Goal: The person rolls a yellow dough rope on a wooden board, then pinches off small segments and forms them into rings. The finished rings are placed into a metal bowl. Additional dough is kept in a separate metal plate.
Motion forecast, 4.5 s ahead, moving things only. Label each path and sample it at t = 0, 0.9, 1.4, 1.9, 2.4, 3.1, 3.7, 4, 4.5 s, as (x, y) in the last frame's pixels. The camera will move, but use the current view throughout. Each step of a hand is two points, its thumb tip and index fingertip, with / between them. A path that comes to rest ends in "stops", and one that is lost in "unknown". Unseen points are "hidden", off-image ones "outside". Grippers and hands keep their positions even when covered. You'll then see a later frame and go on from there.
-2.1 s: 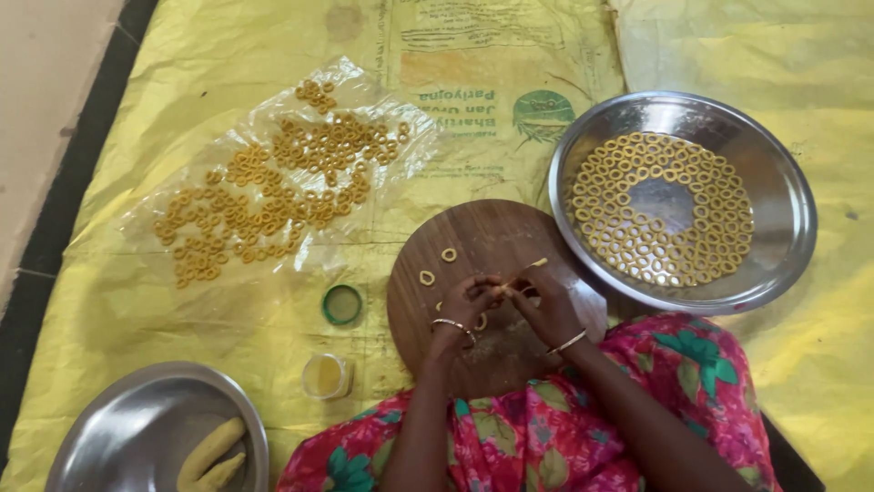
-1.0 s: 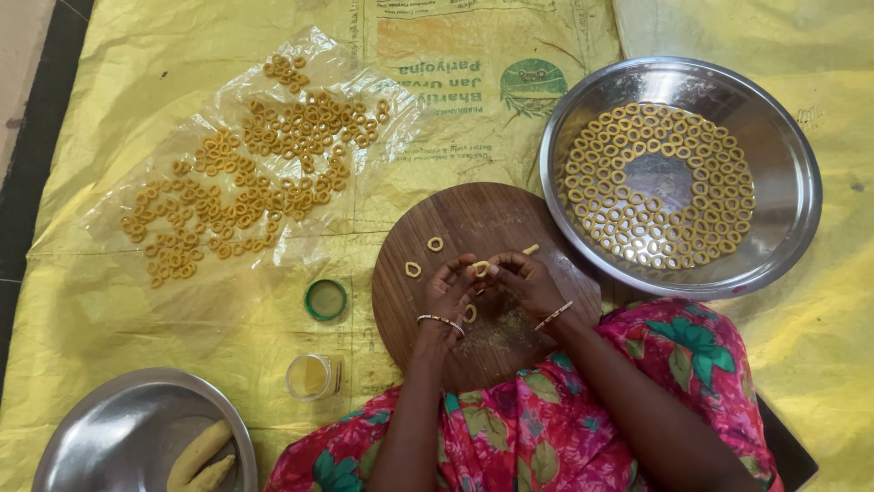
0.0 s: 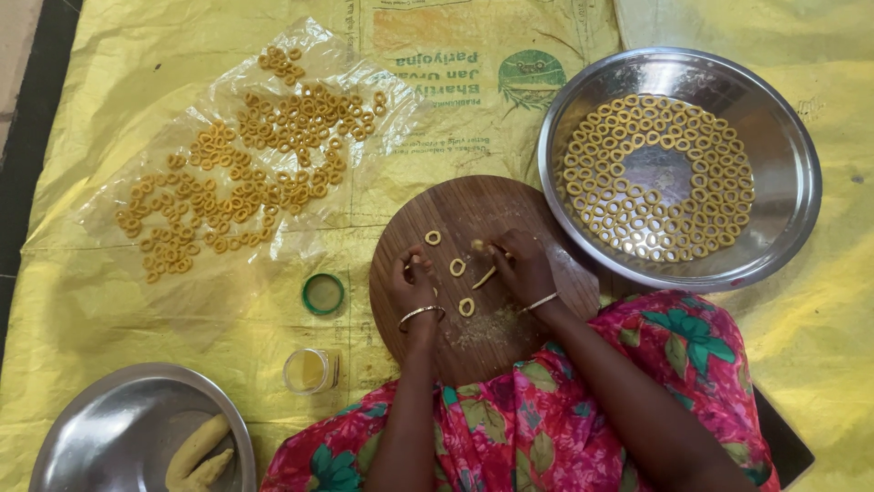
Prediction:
yellow dough ring: (478, 246) (482, 249) (470, 258) (477, 263) (476, 261) (477, 265) (477, 264) (476, 265) (472, 269)
left hand: (415, 256)/(420, 250) (455, 274)/(455, 261) (463, 263)/(457, 252) (469, 263)/(467, 256) (470, 265)/(467, 253) (469, 265)/(465, 259) (471, 263)/(465, 257) (463, 260)/(465, 258) (460, 265)/(460, 259)
right hand: (492, 253)/(492, 244) (497, 260)/(487, 247) (483, 262)/(481, 247) (487, 260)/(485, 250) (488, 261)/(484, 252) stops

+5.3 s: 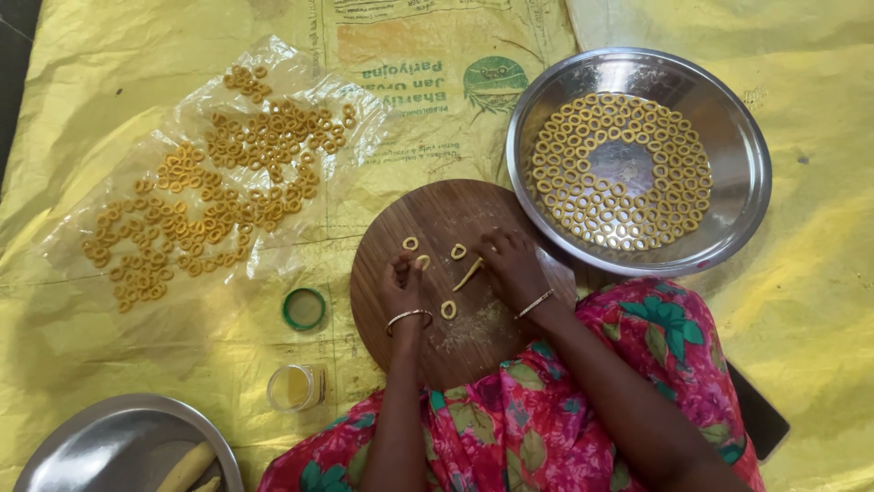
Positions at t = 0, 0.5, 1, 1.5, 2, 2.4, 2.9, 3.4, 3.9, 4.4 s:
yellow dough ring: (459, 251) (459, 253) (457, 254) (463, 257) (461, 263) hidden hidden hidden (456, 277) (535, 209)
left hand: (421, 260)/(414, 255) (426, 267)/(424, 259) (414, 265)/(413, 256) (458, 268)/(453, 254) (456, 266)/(452, 262) (449, 275)/(444, 266) (451, 271)/(446, 265) (449, 277)/(447, 270) (445, 278)/(443, 272) (425, 282)/(423, 269)
right hand: (486, 266)/(476, 248) (462, 248)/(462, 238) (461, 250)/(462, 242) (463, 259)/(469, 253) (475, 262)/(469, 254) (572, 263)/(579, 246) (542, 244)/(550, 229) (504, 243)/(506, 229) (466, 275)/(458, 271) (520, 209)/(525, 199)

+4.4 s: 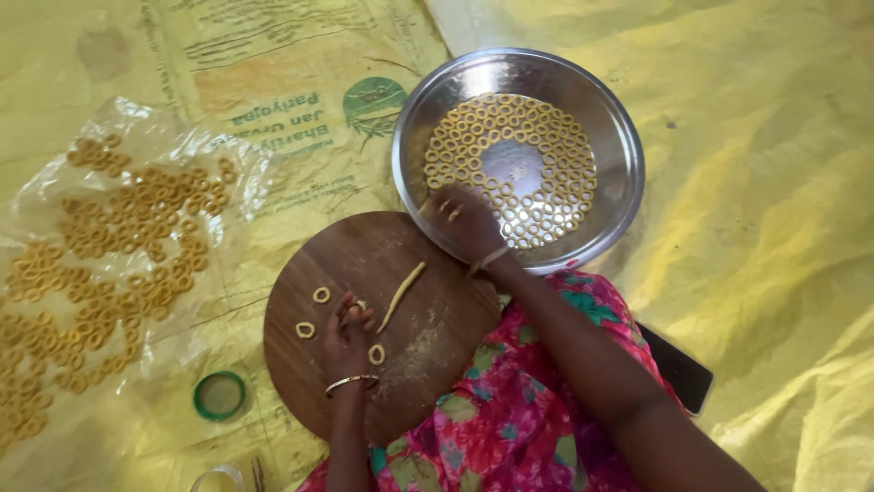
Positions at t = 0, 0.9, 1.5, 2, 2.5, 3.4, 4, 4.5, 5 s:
yellow dough ring: hidden hidden hidden hidden (377, 317) (552, 159) (540, 177) (537, 171) hidden
left hand: (354, 308)/(349, 294) (354, 307)/(358, 299) (354, 307)/(358, 300) (365, 339)/(366, 322) (373, 326)/(363, 317) (355, 314)/(346, 303) (362, 314)/(358, 302) (361, 313)/(358, 302) (313, 319)/(312, 317)
right hand: (434, 213)/(437, 201) (530, 180)/(536, 179) (547, 182)/(543, 177) (452, 209)/(444, 203) (381, 305)/(370, 288) (546, 163)/(545, 160) (545, 174)/(538, 174) (542, 171)/(541, 166) (549, 169)/(539, 163)

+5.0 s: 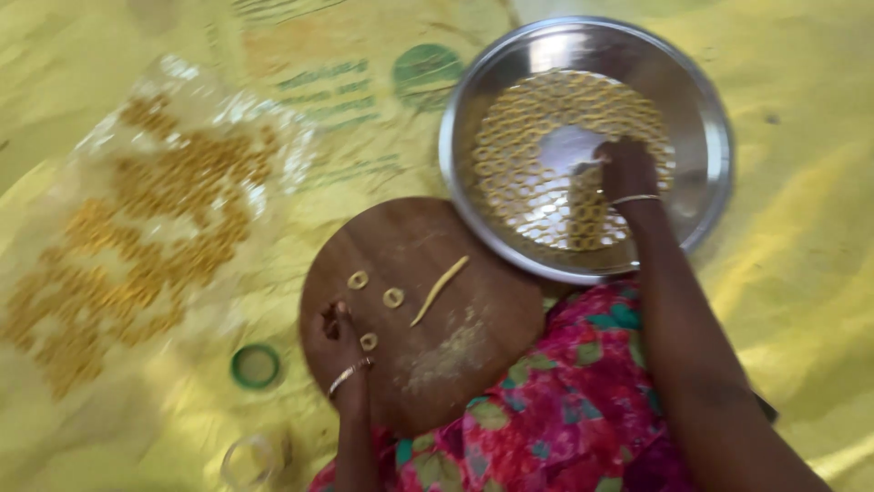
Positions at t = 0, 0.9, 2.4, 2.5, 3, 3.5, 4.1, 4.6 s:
yellow dough ring: (369, 340) (364, 323) (607, 146) (606, 149) hidden hidden hidden hidden
yellow dough ring: (335, 312) (335, 312) (335, 312) (335, 312) (335, 312) (325, 326) (383, 299) (386, 301)
left hand: (343, 307)/(342, 304) (382, 303)/(370, 297) (390, 303)/(392, 295) (389, 305)/(392, 297) (341, 311)/(333, 299) (328, 335)/(318, 313) (379, 302)/(371, 294) (377, 304)/(375, 292)
right hand: (602, 164)/(592, 158) (406, 302)/(395, 287) (601, 161)/(604, 148) (604, 157)/(607, 149) (596, 143)/(590, 135) (465, 257)/(456, 248) (400, 300)/(391, 285) (397, 293)/(390, 286)

